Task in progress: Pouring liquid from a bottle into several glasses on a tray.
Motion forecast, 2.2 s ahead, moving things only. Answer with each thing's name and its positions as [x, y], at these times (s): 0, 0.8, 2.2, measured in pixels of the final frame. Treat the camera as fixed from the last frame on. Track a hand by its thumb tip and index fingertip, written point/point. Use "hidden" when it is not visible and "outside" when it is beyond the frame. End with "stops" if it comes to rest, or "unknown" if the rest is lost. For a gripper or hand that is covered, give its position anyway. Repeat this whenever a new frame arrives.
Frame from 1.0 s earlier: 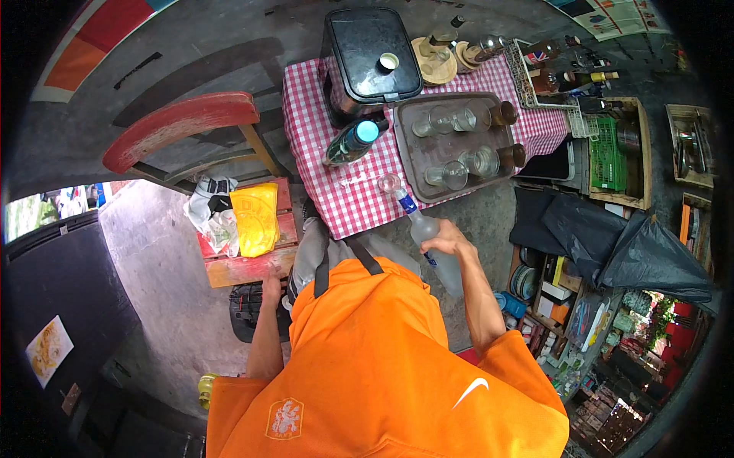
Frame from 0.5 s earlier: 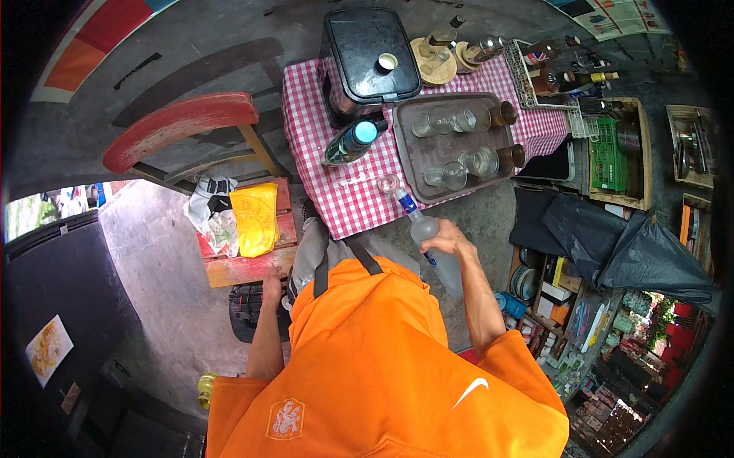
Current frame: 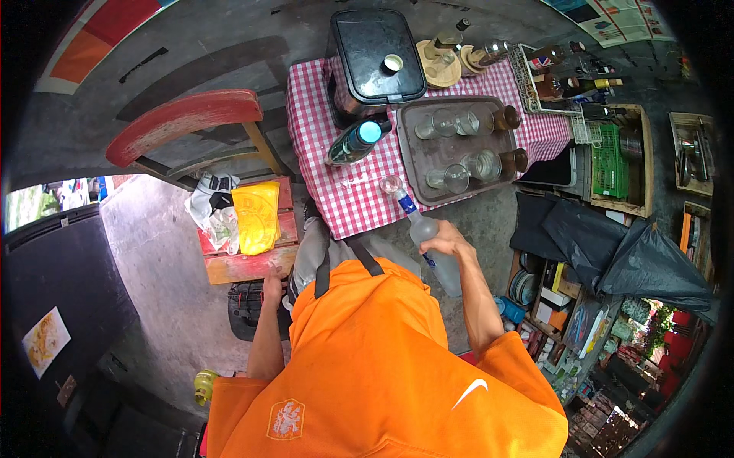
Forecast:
frosted bottle with blue neck: [431, 240] [420, 217] [369, 198]
left hand: [271, 263]/[280, 266] [268, 268]/[276, 273] [262, 232]/[272, 241]
right hand: [426, 250]/[428, 231] [414, 231]/[419, 202] [387, 211]/[414, 179]

